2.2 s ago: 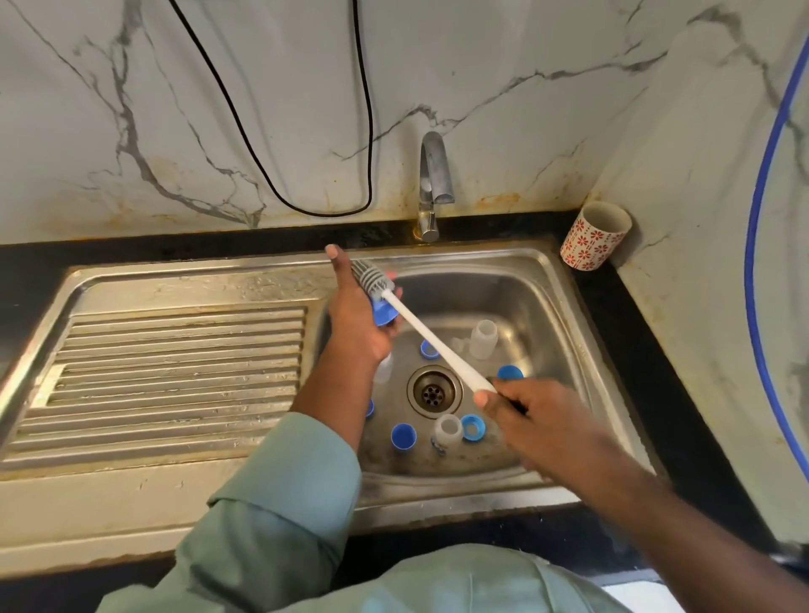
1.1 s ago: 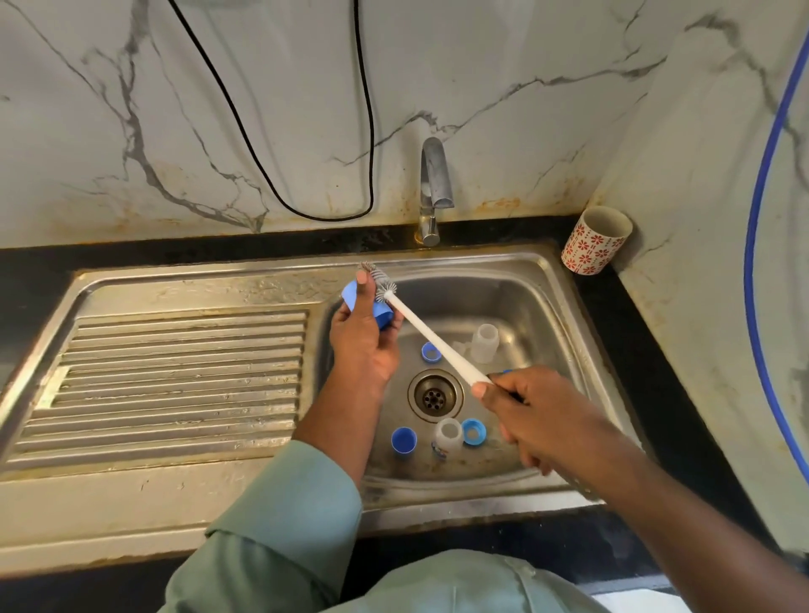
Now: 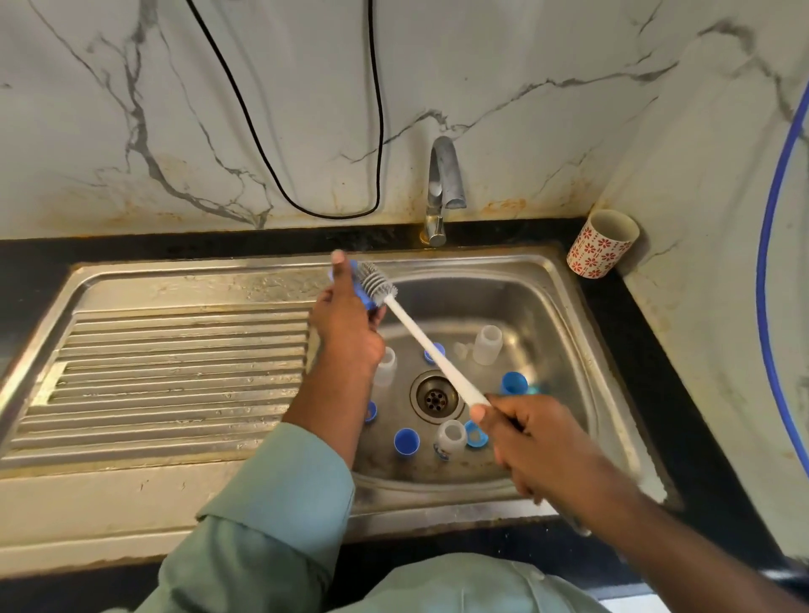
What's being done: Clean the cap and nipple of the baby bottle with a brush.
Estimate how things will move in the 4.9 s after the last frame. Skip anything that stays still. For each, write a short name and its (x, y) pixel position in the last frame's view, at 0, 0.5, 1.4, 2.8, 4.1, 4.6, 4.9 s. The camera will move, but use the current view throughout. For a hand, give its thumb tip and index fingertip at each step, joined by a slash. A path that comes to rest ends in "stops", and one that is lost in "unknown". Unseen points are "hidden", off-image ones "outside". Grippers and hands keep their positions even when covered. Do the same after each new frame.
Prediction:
white and grey bottle brush: (459, 382) (447, 375) (453, 370) (470, 375) (532, 369) (567, 370) (575, 384)
light blue bottle cap: (358, 288) (336, 281) (358, 277) (344, 285) hidden (395, 343) (395, 343)
deep blue rounded bottle cap: (513, 384) (513, 384) (513, 384) (513, 384) (513, 384) (517, 381) (485, 362)
left hand: (346, 254)/(361, 275) (324, 256)/(339, 274) (354, 247)/(344, 267) (337, 250)/(344, 270) (419, 337)/(412, 320) (504, 388)/(508, 371) (493, 378)/(482, 353)
right hand: (471, 403)/(474, 434) (459, 393)/(466, 425) (458, 392)/(463, 422) (481, 397)/(485, 424) (537, 392)/(544, 415) (569, 395)/(578, 418) (580, 411)/(584, 424)

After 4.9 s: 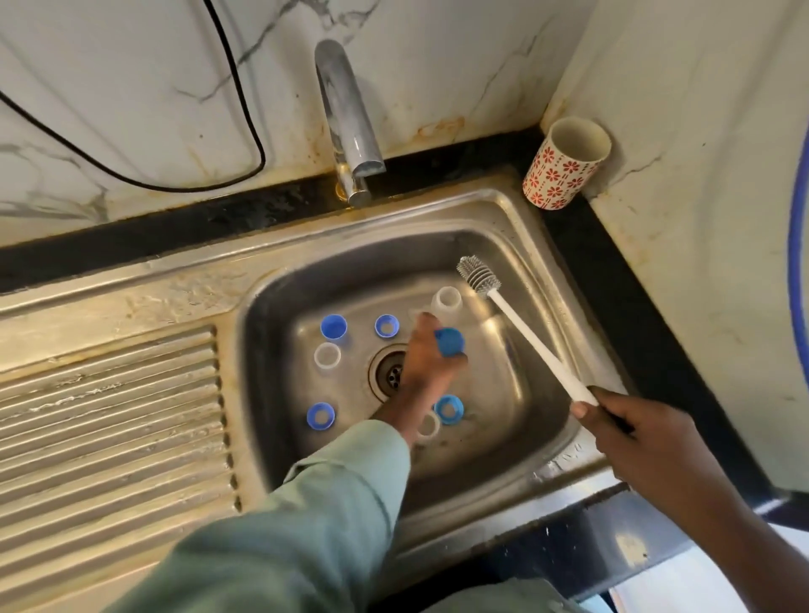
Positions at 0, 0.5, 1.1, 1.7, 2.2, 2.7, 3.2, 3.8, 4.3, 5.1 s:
white and grey bottle brush: (566, 379) (511, 419) (499, 449) (487, 435) (483, 415) (469, 412) (489, 407) (472, 426) (509, 426) (477, 425)
deep blue rounded bottle cap: (449, 341) (353, 336) (341, 335) (328, 311) (317, 342) (314, 343) (328, 359) (301, 374) (322, 369) (288, 330)
left hand: (460, 356)/(443, 330) (341, 320)/(354, 333) (342, 322)/(332, 314) (322, 307)/(318, 290) (314, 329)/(303, 323) (313, 329)/(296, 320) (329, 341)/(312, 343) (287, 316)/(303, 331) (305, 340)/(321, 331) (262, 316)/(290, 309)
right hand: (575, 413)/(585, 434) (549, 474)/(544, 434) (523, 455)/(522, 489) (509, 461)/(511, 491) (502, 458)/(490, 427) (493, 430)/(510, 426) (542, 442)/(550, 435) (530, 473)/(530, 433) (558, 436)/(551, 452) (521, 475)/(521, 426)

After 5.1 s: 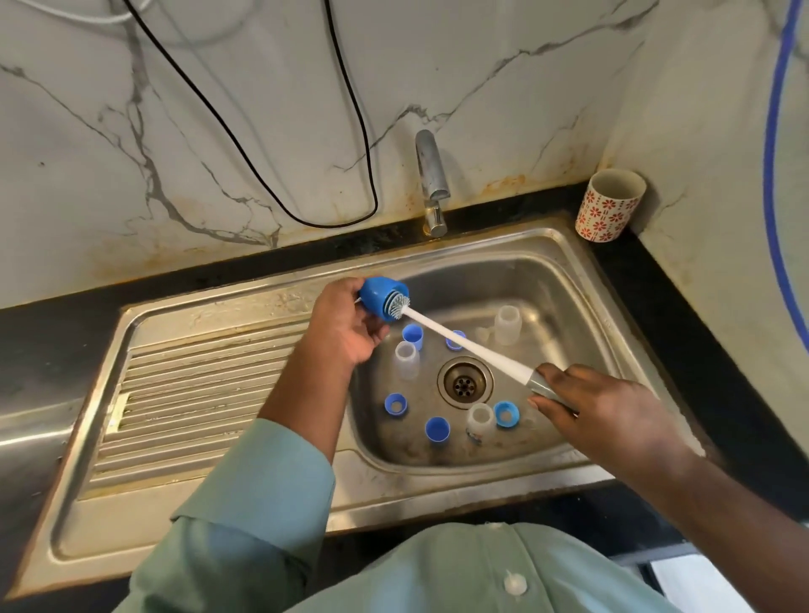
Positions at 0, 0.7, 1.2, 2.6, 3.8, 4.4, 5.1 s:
white and grey bottle brush: (503, 363) (502, 361) (506, 356) (486, 366) (465, 347) (450, 354) (440, 372)
deep blue rounded bottle cap: (382, 297) (375, 288) (364, 287) (344, 277) (360, 286) (362, 285) (345, 260)
left hand: (368, 284)/(384, 284) (356, 239)/(367, 257) (361, 258)/(355, 253) (319, 237)/(335, 250) (358, 260)/(353, 271) (343, 260)/(347, 277) (343, 251)/(339, 259)
right hand: (531, 394)/(539, 372) (529, 385)/(542, 404) (538, 366)/(561, 407) (530, 400)/(493, 360) (500, 368)/(473, 340) (476, 378)/(449, 361) (465, 385)/(441, 346)

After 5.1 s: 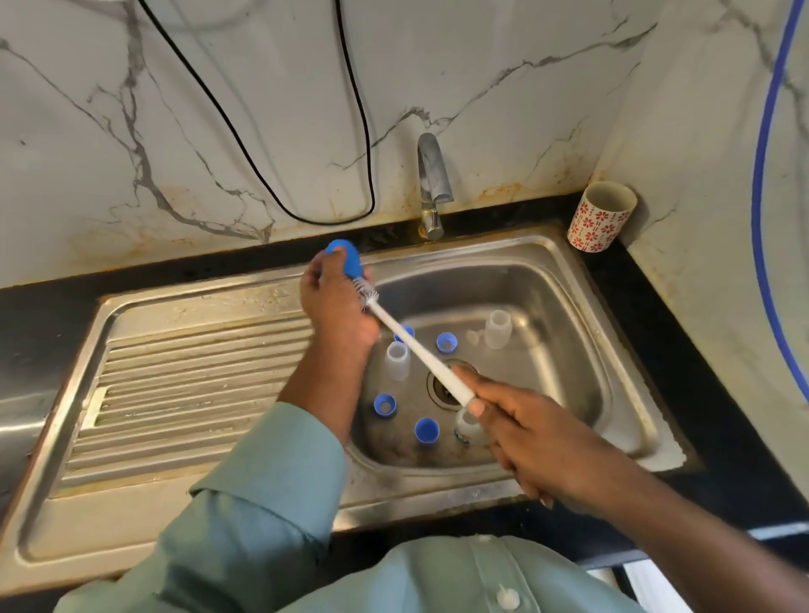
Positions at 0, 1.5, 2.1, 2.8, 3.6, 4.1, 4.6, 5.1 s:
white and grey bottle brush: (445, 375) (435, 369) (452, 358) (461, 346) (443, 334) (443, 370) (443, 378) (438, 357)
deep blue rounded bottle cap: (345, 259) (335, 267) (358, 269) (381, 269) (396, 275) (355, 276) (341, 286) (358, 295)
left hand: (344, 250)/(340, 258) (333, 252)/(353, 258) (347, 242)/(361, 256) (353, 252)/(370, 254) (383, 248)/(387, 266) (324, 262)/(343, 265) (329, 251)/(338, 272) (344, 262)/(356, 267)
right hand: (469, 389)/(448, 349) (457, 388)/(435, 364) (478, 383)/(464, 333) (482, 373)/(464, 324) (464, 364)/(442, 336) (462, 395)/(431, 367) (464, 391)/(440, 364) (466, 382)/(443, 358)

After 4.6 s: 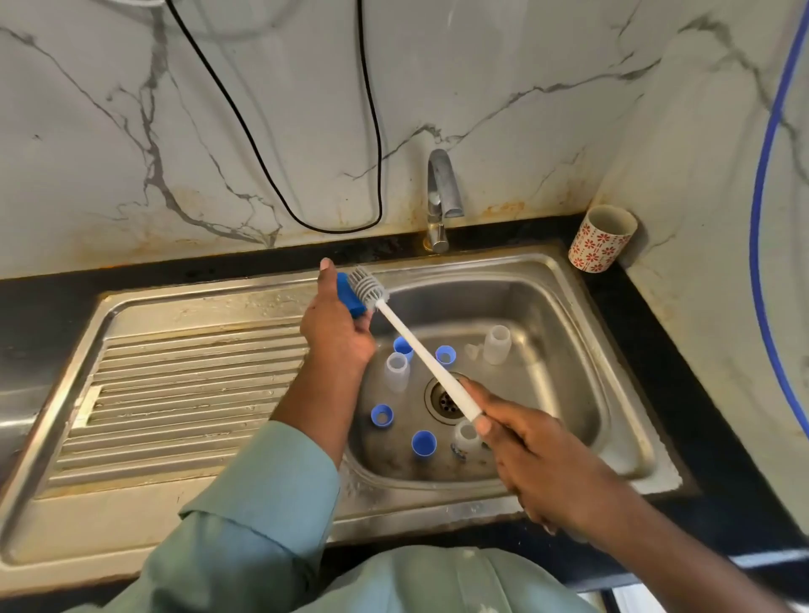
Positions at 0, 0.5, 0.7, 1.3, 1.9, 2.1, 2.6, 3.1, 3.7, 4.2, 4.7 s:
white and grey bottle brush: (453, 388) (450, 367) (459, 374) (455, 376) (541, 365) (602, 372) (600, 361) (576, 353) (532, 395) (484, 369) (465, 414)
deep blue rounded bottle cap: (350, 293) (367, 302) (369, 303) (368, 318) (461, 345) (492, 366) (507, 386) (519, 402) stops
light blue bottle cap: (423, 442) (423, 442) (423, 442) (423, 442) (423, 442) (423, 442) (423, 442) (423, 442) (402, 377) (373, 329) (361, 327)
left hand: (340, 258)/(347, 279) (355, 269)/(366, 275) (349, 258)/(372, 267) (359, 257)/(375, 296) (448, 289)/(431, 300) (495, 348)/(476, 341) (529, 409)/(524, 395) (440, 412)/(434, 402) (403, 368)/(396, 378) (375, 326)/(385, 334) (364, 323)/(372, 326)
right hand: (472, 402)/(452, 374) (475, 393)/(457, 368) (481, 398)/(467, 367) (483, 406)/(456, 362) (555, 381)/(539, 349) (614, 395)/(602, 363) (614, 379)/(601, 350) (591, 370)/(579, 340) (554, 423)/(534, 383) (530, 413)/(514, 374) (496, 430)/(476, 421)

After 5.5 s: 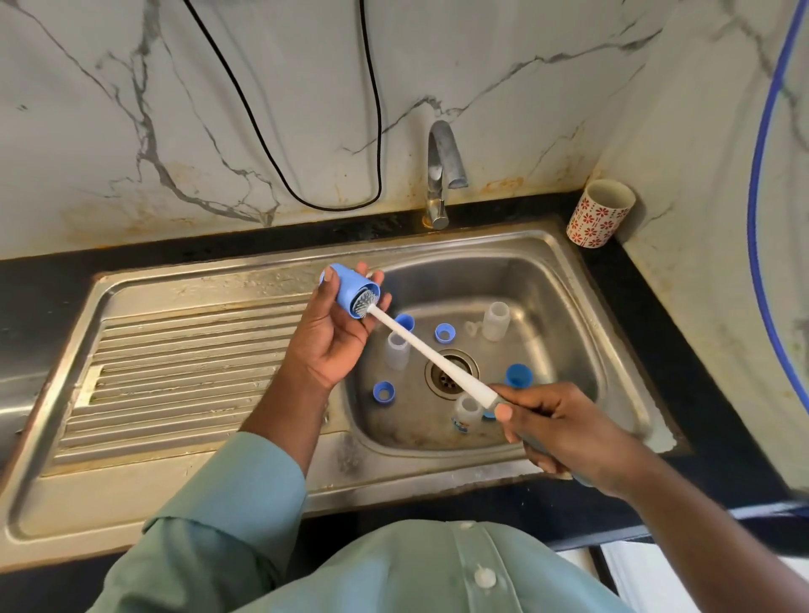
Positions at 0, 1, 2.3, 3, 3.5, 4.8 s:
white and grey bottle brush: (466, 380) (478, 386) (441, 342) (447, 337) (508, 348) (553, 387)
light blue bottle cap: (350, 291) (337, 308) (382, 284) (377, 273) (407, 278) (411, 291)
left hand: (345, 270)/(357, 267) (327, 256)/(340, 275) (366, 254)/(379, 271) (364, 241)/(374, 258) (416, 253)/(408, 267) (396, 265)/(412, 283)
right hand: (495, 409)/(473, 390) (501, 408)/(496, 439) (456, 369)/(459, 391) (464, 366)/(464, 387) (526, 373)/(520, 392) (568, 413)/(573, 434)

